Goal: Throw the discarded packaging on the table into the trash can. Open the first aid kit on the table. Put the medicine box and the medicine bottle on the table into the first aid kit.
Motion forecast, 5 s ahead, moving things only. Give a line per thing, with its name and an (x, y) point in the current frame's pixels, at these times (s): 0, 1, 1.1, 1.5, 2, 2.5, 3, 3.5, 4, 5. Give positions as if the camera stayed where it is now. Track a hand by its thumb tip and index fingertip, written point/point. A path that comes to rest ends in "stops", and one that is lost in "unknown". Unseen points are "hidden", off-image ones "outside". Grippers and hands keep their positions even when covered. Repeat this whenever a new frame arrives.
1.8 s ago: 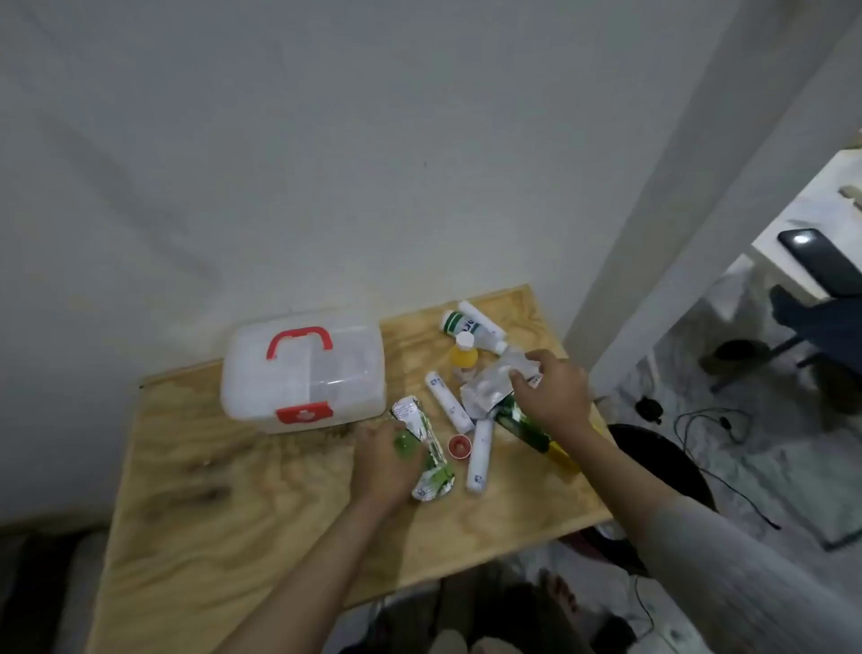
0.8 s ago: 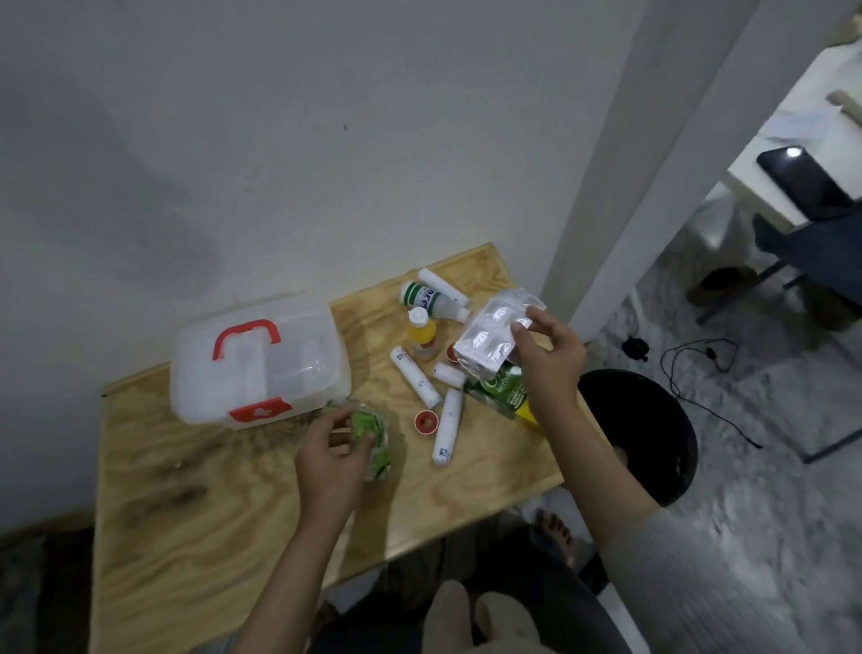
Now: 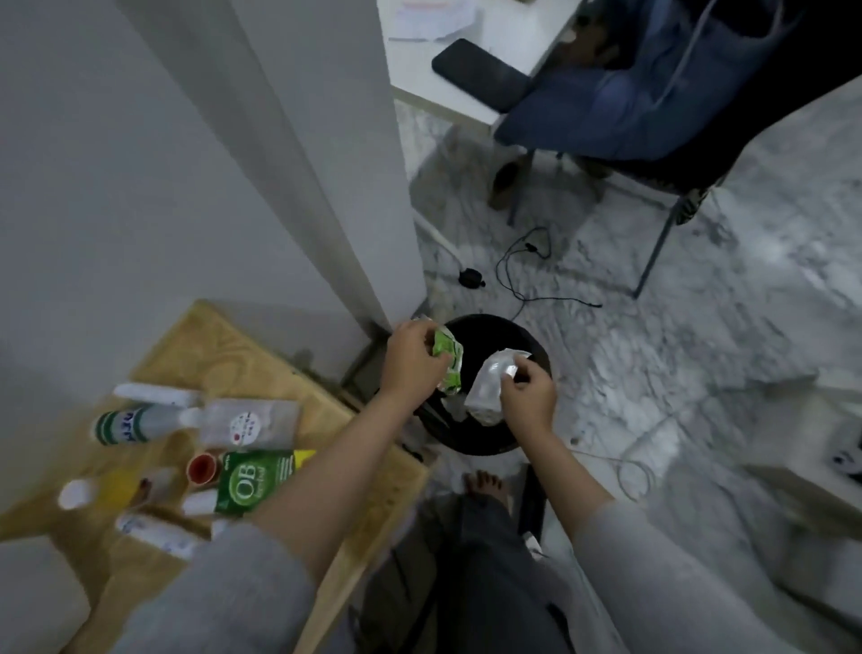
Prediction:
white first aid kit with clear lid and red latch: (34, 600) (34, 600) (34, 600) (34, 600) outside outside outside outside outside outside
green and yellow medicine box: (261, 480) (261, 480) (261, 480) (261, 480) (261, 480) (261, 480) (261, 480) (261, 480) (261, 480) (177, 605)
left hand: (446, 355)/(441, 334) (21, 625)/outside outside outside outside outside outside outside outside outside
right hand: (507, 373)/(516, 357) (108, 553)/(94, 513) (4, 640)/outside outside outside outside outside outside outside outside/(203, 586)

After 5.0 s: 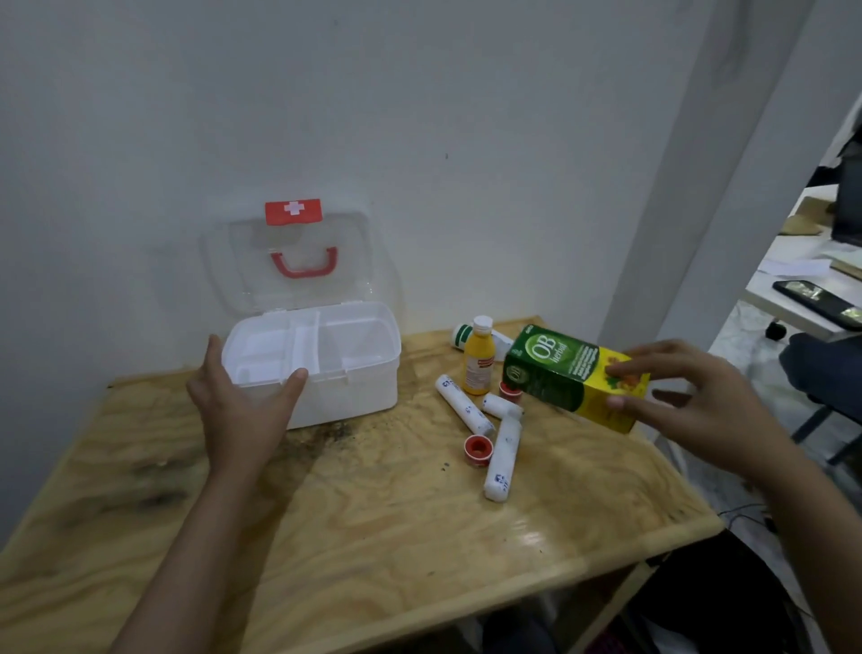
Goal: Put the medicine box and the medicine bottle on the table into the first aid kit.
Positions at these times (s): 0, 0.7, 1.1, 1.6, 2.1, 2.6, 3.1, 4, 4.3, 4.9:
green and yellow medicine box: (575, 376) (352, 335) (333, 351) stops
yellow bottle with white cap: (480, 357) (480, 357) (480, 357) (480, 357) (480, 357) (475, 335) (352, 331) (329, 354) stops
white bottle with green label: (467, 338) (467, 338) (467, 338) (467, 338) (467, 338) (467, 338) (467, 338) (467, 338) (485, 343) (469, 336)
left hand: (304, 371)/(216, 335) (294, 364)/(234, 331) (294, 366)/(235, 331) (296, 367)/(237, 333) (294, 367)/(238, 334) (296, 366)/(243, 335) stops
right hand: (614, 403)/(603, 375) (374, 325)/(370, 314) (343, 358)/(351, 348) (337, 347)/(341, 336) (462, 298)/(465, 284) (477, 304)/(470, 296) (351, 299)/(349, 289) (472, 339)/(464, 333) (509, 353)/(509, 341) (485, 337)/(482, 326)

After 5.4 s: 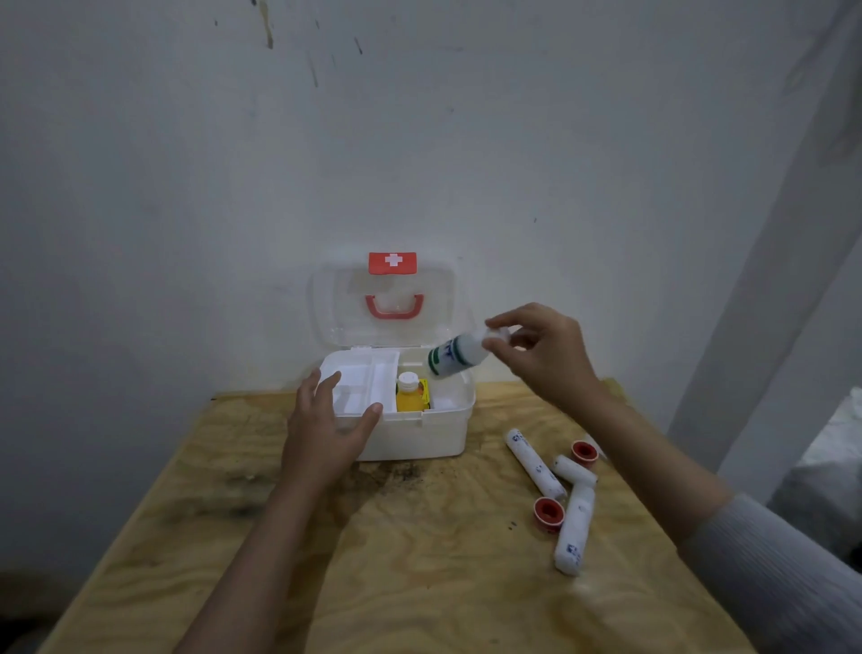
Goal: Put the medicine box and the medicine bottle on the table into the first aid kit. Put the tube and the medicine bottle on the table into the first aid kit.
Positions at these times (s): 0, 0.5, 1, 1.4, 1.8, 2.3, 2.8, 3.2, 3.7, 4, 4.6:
white bottle with green label: (463, 352) (443, 389) (443, 396) stops
long white wrapped tube: (575, 527) (575, 527) (575, 527) (575, 527) (580, 534) (565, 396) (544, 399) (505, 348) (442, 367) stops
long white wrapped tube: (568, 395) (568, 395) (568, 395) (568, 395) (568, 395) (568, 395) (568, 395) (510, 333) (438, 361) stops
left hand: (377, 404)/(338, 371) (377, 402)/(338, 372) (377, 403)/(338, 371) (377, 403)/(338, 371) (376, 403)/(338, 372) (377, 404)/(341, 371) (377, 404)/(339, 370) (373, 405)/(335, 364) (360, 412)/(330, 361) stops
right hand: (487, 340)/(488, 322) (441, 390)/(436, 372) (471, 376)/(461, 360) (557, 453)/(553, 444) (596, 520)/(570, 506) (570, 412)/(581, 403) (549, 409)/(558, 401) (514, 362)/(522, 348) (464, 363)/(446, 361) (452, 381)/(435, 371) (544, 381)/(533, 364)

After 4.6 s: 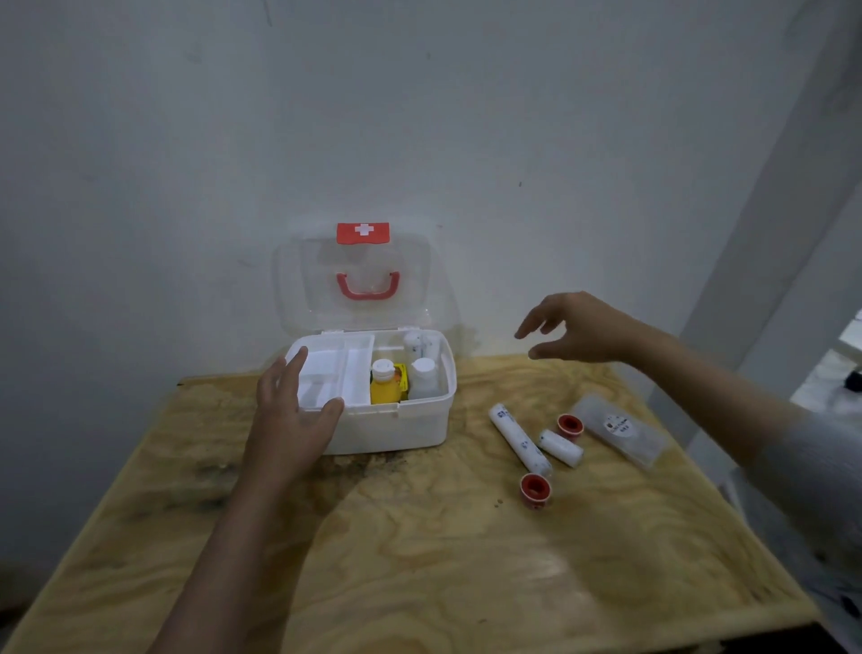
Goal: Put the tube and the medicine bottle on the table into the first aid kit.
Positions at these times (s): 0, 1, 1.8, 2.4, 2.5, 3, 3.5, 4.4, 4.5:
long white wrapped tube: (520, 440) (520, 440) (520, 440) (520, 440) (520, 440) (520, 440) (520, 440) (515, 437) (519, 422)
translucent packet with round label: (620, 430) (624, 419) (412, 335) (392, 350) (391, 350) (386, 350) hidden hidden hidden
right hand: (531, 356)/(519, 339) (630, 446)/(640, 428) (429, 327)/(422, 314) (403, 350)/(413, 331) (401, 335)/(414, 331) (387, 319)/(391, 349) (456, 312)/(453, 332) (532, 449)/(544, 450) (534, 437)/(545, 434)

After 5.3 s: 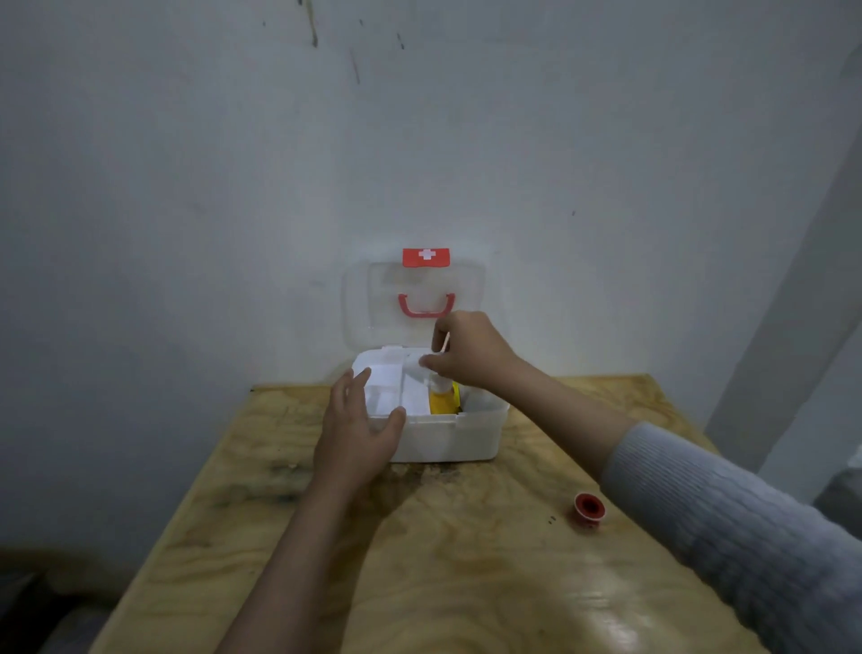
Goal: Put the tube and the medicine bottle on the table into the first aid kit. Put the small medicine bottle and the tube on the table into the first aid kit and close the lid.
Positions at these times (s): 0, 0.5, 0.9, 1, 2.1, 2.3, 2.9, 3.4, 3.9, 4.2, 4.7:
long white wrapped tube: (423, 368) (414, 389) stops
red and white tape roll: (621, 450) (621, 450) (621, 450) (623, 449) (599, 481) (587, 459) (404, 351) (384, 372) hidden hidden hidden
red and white tape roll: (589, 508) (589, 508) (589, 508) (589, 508) (586, 503) (575, 479) (387, 359) (364, 372) stops
left hand: (401, 404)/(366, 364) (398, 404)/(365, 364) (397, 406)/(367, 367) (397, 406)/(367, 367) (397, 405)/(368, 369) (396, 407)/(368, 370) (403, 404)/(354, 360) stops
right hand: (423, 358)/(439, 353) (495, 357)/(497, 364) (618, 464)/(615, 456) (634, 463)/(618, 453) (594, 517)/(591, 505) (580, 497)/(581, 482) (388, 360)/(391, 350) (384, 370)/(380, 358) (372, 367)/(368, 363) (367, 372)/(371, 366) (364, 371)/(368, 364)

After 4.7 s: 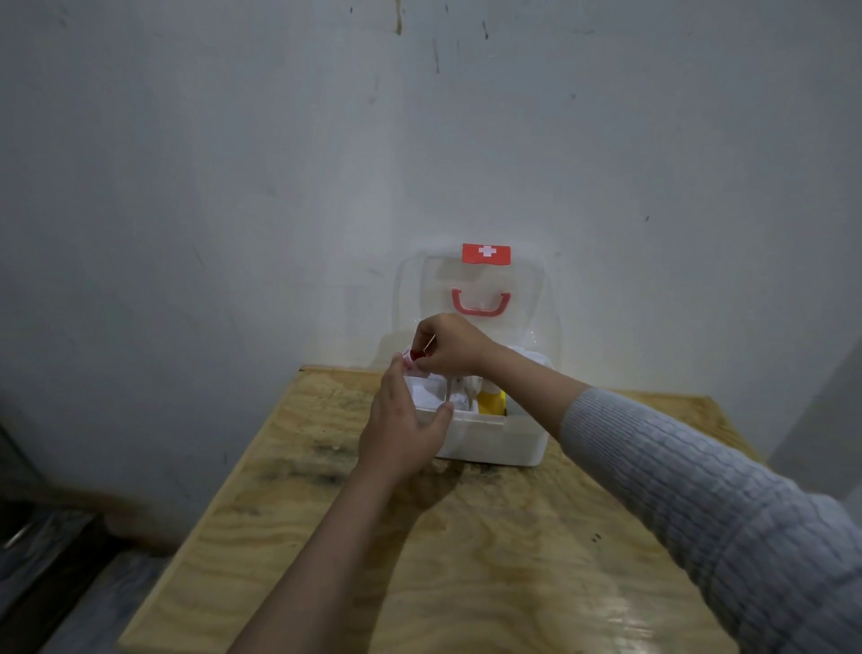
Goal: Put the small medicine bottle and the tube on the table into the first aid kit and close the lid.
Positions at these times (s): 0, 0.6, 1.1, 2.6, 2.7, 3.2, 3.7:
short white wrapped roll: (669, 493) (669, 493) (667, 493) (423, 395) stops
left hand: (451, 397)/(401, 347) (440, 397)/(398, 359) (440, 398)/(402, 361) (435, 397)/(404, 361) (434, 398)/(403, 360) (438, 402)/(376, 344) (458, 419)/(430, 362)
right hand: (414, 363)/(418, 356) (515, 363)/(508, 353) (670, 507)/(669, 494) (488, 278)/(497, 238) (488, 274)/(494, 244) (489, 398)/(492, 371) (485, 429)/(498, 378)

